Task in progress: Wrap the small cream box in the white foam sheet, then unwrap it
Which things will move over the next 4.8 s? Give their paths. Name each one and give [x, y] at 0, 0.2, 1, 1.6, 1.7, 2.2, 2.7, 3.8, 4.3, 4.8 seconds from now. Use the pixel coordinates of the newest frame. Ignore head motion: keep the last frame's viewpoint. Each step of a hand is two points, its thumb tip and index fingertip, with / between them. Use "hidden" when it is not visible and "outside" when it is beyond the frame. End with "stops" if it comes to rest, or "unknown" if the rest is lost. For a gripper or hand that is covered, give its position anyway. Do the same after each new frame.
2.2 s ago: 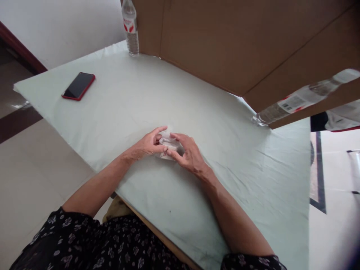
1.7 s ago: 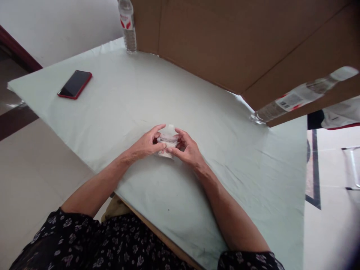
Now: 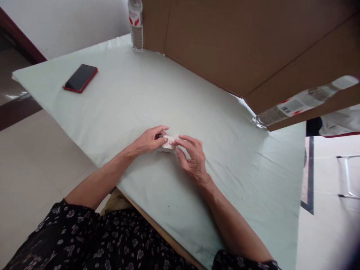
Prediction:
white foam sheet: [169, 143] [169, 143] [168, 143] [173, 142] [173, 142] [173, 142] [173, 142] [172, 141] [171, 139] [178, 142]
left hand: [168, 140]/[170, 130] [168, 139]/[169, 129] [156, 133]/[163, 123] [154, 132]/[161, 123] [154, 131]/[161, 122] [143, 144]/[139, 129] [118, 165]/[112, 146] [170, 149]/[172, 125] [172, 149]/[173, 127] [179, 150]/[177, 126]
right hand: [178, 147]/[172, 142] [177, 148]/[176, 133] [167, 153]/[177, 128] [176, 149]/[184, 129] [189, 141]/[192, 127] [219, 153]/[227, 147] [271, 197]/[282, 189] [176, 142]/[174, 139] [176, 137]/[174, 141] [187, 123]/[185, 127]

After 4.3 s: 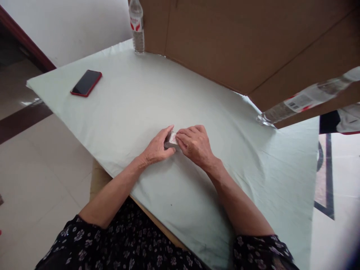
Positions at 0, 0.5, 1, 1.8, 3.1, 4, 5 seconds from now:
small cream box with red logo: [173, 140] [178, 144] [175, 160] [177, 150] [177, 150] [219, 144] [224, 149]
white foam sheet: [173, 140] [179, 142] [180, 145] [185, 138] [184, 134] [178, 142] [178, 142]
left hand: [174, 149]/[174, 127] [181, 150]/[178, 126] [178, 141]/[178, 135] [173, 137]/[168, 128] [185, 136]/[186, 126] [171, 168]/[170, 138] [165, 158]/[163, 135]
right hand: [178, 136]/[176, 141] [188, 123]/[185, 127] [192, 110]/[191, 114] [198, 131]/[197, 135] [198, 143]/[192, 134] [217, 149]/[222, 138] [179, 165]/[182, 140]

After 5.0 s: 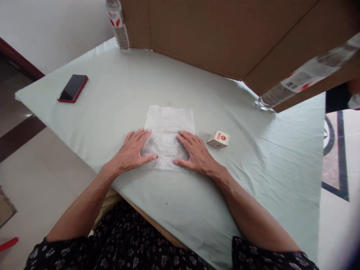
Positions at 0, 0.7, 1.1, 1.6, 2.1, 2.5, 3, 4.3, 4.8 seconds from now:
small cream box with red logo: [219, 140] [219, 140] [219, 140] [217, 139] [170, 140] stops
white foam sheet: [168, 139] [168, 139] [168, 139] [168, 139] [168, 139] [168, 139] [168, 139] [170, 126] [169, 126]
left hand: [157, 156]/[153, 133] [160, 153]/[163, 150] [159, 158]/[162, 152] [159, 159]/[164, 153] [155, 152]/[159, 149] [154, 152]/[159, 149] [155, 151]/[159, 148] [168, 145]/[166, 142] [166, 139]/[164, 142]
right hand: [172, 162]/[174, 136] [172, 162]/[175, 136] [175, 159]/[176, 137] [211, 142]/[213, 133] [170, 145]/[163, 133] [173, 147]/[166, 134] [173, 146]/[166, 134] [176, 143]/[175, 142] [174, 140]/[179, 143]

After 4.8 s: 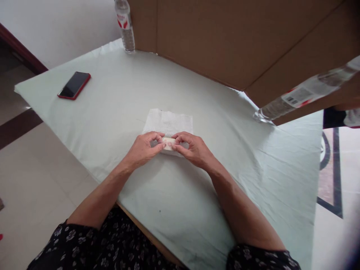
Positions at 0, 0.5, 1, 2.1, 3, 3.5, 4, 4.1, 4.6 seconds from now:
small cream box with red logo: [168, 144] [168, 147] [168, 150] [168, 153] [162, 154] stops
white foam sheet: [168, 131] [168, 134] [167, 135] [170, 139] [168, 135] stops
left hand: [164, 144]/[161, 147] [164, 143]/[161, 147] [164, 144]/[161, 147] [165, 147]/[162, 149] [152, 146]/[154, 139] [147, 147]/[140, 135] [148, 148]/[138, 149] [146, 148]/[139, 149] [154, 150]/[152, 149]
right hand: [172, 145]/[177, 149] [169, 145]/[174, 148] [170, 146]/[174, 148] [176, 144]/[177, 146] [166, 153]/[163, 155] stops

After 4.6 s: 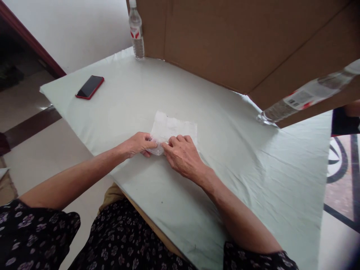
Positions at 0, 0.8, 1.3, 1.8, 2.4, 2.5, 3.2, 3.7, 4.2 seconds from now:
small cream box with red logo: [166, 149] [164, 149] [166, 148] [170, 151] [172, 151] [173, 152] hidden hidden [172, 152]
white foam sheet: [172, 132] [172, 133] [174, 131] [179, 132] [182, 140] [182, 140] [174, 135] [172, 136] [173, 139]
left hand: [159, 146]/[157, 145] [156, 142]/[154, 133] [162, 138]/[157, 141] [166, 146]/[172, 146] [170, 147]/[174, 146] [170, 147]/[173, 147] [172, 148]/[173, 148] [172, 149]/[173, 138] [170, 150]/[175, 137]
right hand: [168, 149]/[165, 150] [166, 150]/[165, 150] [166, 150]/[165, 146] [177, 157]/[167, 157] [193, 157]/[198, 149] [188, 155]/[197, 143] [176, 146]/[184, 128] [177, 152]/[177, 131] [186, 140]/[188, 130]

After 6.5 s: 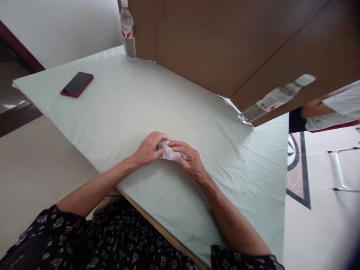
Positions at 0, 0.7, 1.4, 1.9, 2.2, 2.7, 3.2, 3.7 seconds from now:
right hand: [174, 153]/[167, 150] [171, 147]/[168, 144] [171, 150]/[175, 132] [171, 152]/[169, 141] [171, 153]/[169, 140] [168, 154]/[164, 143] [174, 140]/[169, 138] [171, 147]/[171, 140]

